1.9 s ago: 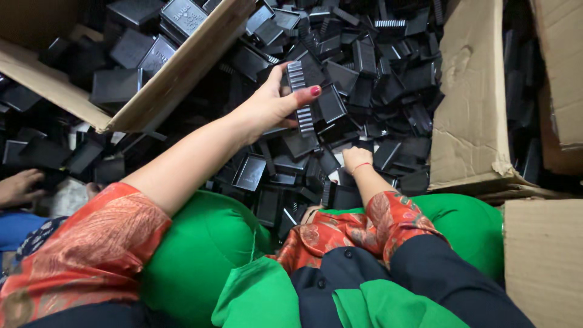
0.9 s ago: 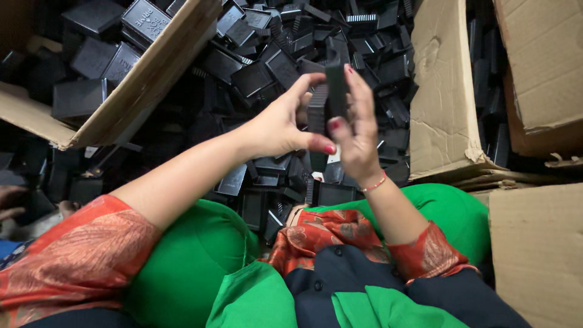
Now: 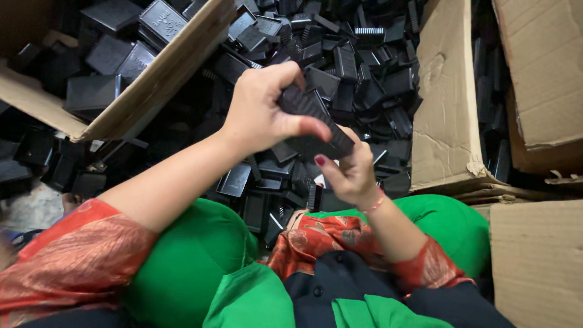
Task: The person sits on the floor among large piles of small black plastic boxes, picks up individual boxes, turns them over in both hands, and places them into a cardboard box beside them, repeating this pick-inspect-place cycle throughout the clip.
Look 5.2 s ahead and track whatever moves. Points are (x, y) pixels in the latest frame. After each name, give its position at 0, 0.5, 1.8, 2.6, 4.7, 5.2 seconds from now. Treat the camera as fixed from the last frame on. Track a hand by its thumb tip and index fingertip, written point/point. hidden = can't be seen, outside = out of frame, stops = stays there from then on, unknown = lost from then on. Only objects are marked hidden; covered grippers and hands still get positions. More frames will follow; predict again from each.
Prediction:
left hand: (326, 140)/(291, 89) (265, 46)/(245, 35) (317, 109)/(303, 66) (296, 94)/(291, 59) unknown
right hand: (316, 155)/(322, 123) (376, 90)/(382, 74) (353, 66)/(343, 67) (312, 134)/(314, 125) (327, 124)/(332, 105) (311, 129)/(312, 118)

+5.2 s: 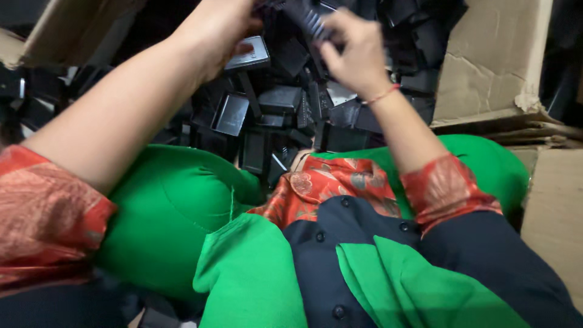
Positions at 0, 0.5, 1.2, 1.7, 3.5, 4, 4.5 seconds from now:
ribbed black plastic box half: (299, 16) (306, 5) outside outside hidden hidden hidden
left hand: outside/(275, 5) outside outside (354, 11)/outside (326, 52)/(312, 6) (339, 2)/(331, 4) outside
right hand: (319, 44)/(320, 28) (375, 17)/(394, 2) (310, 20)/(321, 8) (379, 24)/outside (347, 74)/(368, 49) (361, 1)/outside (334, 46)/(352, 32)

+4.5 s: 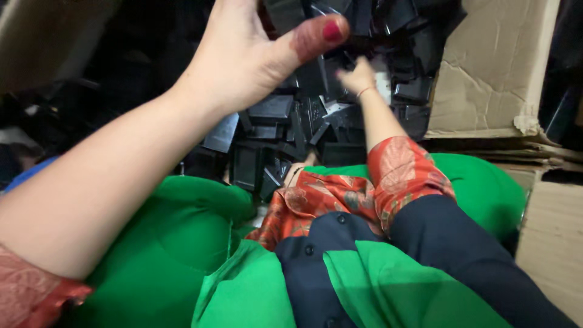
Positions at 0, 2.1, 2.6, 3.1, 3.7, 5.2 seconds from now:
ribbed black plastic box half: hidden hidden hidden (287, 98) hidden (315, 61)
right hand: (328, 63)/(347, 47) (360, 116)/(401, 17) (291, 123)/(307, 90) (294, 84)/(287, 59) (276, 144)/(268, 126) (467, 17)/(458, 3)

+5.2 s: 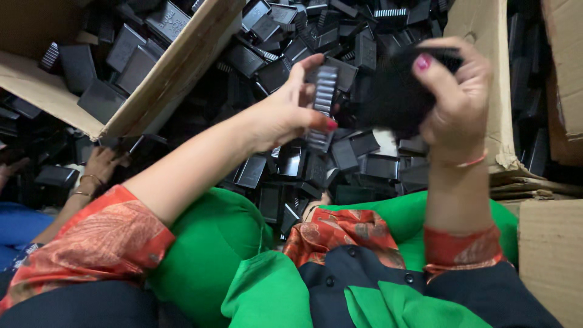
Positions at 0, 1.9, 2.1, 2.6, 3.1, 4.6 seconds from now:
right hand: (403, 71)/(397, 65) (310, 150)/(314, 124) (294, 169)/(301, 137) (302, 153)/(309, 148) (292, 135)/(297, 119) (366, 80)/(384, 62)

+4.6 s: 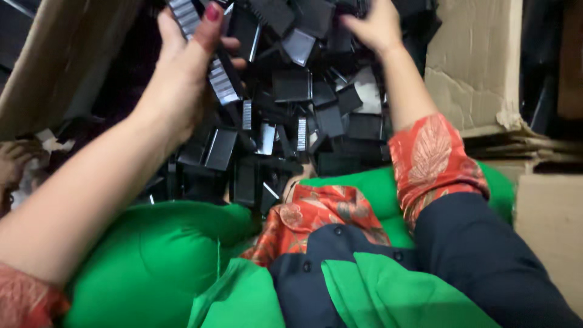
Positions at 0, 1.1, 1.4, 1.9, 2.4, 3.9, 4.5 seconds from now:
ribbed black plastic box half: (208, 50) (206, 48) (202, 53) (282, 57) (286, 51) hidden hidden
black plastic box lid: hidden (278, 51) (260, 28) (313, 60) (320, 33) hidden hidden
left hand: (211, 20)/(197, 10) (210, 16)/outside (206, 22)/outside (304, 49)/outside (328, 99)/outside (244, 62)/(226, 47) (258, 60)/(253, 64)
right hand: (347, 23)/outside (282, 55)/(284, 42) (276, 44)/(260, 16) (317, 97)/outside (332, 96)/outside (287, 134)/(288, 93) (282, 82)/(269, 62)

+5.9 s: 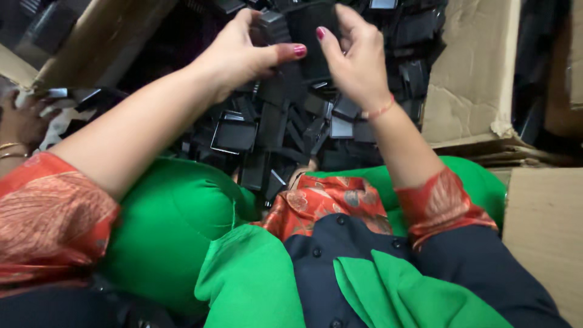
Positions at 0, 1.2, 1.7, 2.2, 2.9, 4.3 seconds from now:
ribbed black plastic box half: (278, 56) (312, 43) hidden hidden hidden hidden
black plastic box lid: (314, 41) (329, 44) hidden hidden hidden hidden
ribbed black plastic box half: hidden hidden hidden hidden (279, 62) (295, 42)
left hand: (298, 51)/(274, 20) (314, 37)/(284, 3) unknown
right hand: (324, 42)/(322, 25) (315, 93)/(318, 52) (320, 84)/(328, 70) (292, 131)/(303, 123) (298, 65)/(293, 59) (317, 95)/(326, 32)

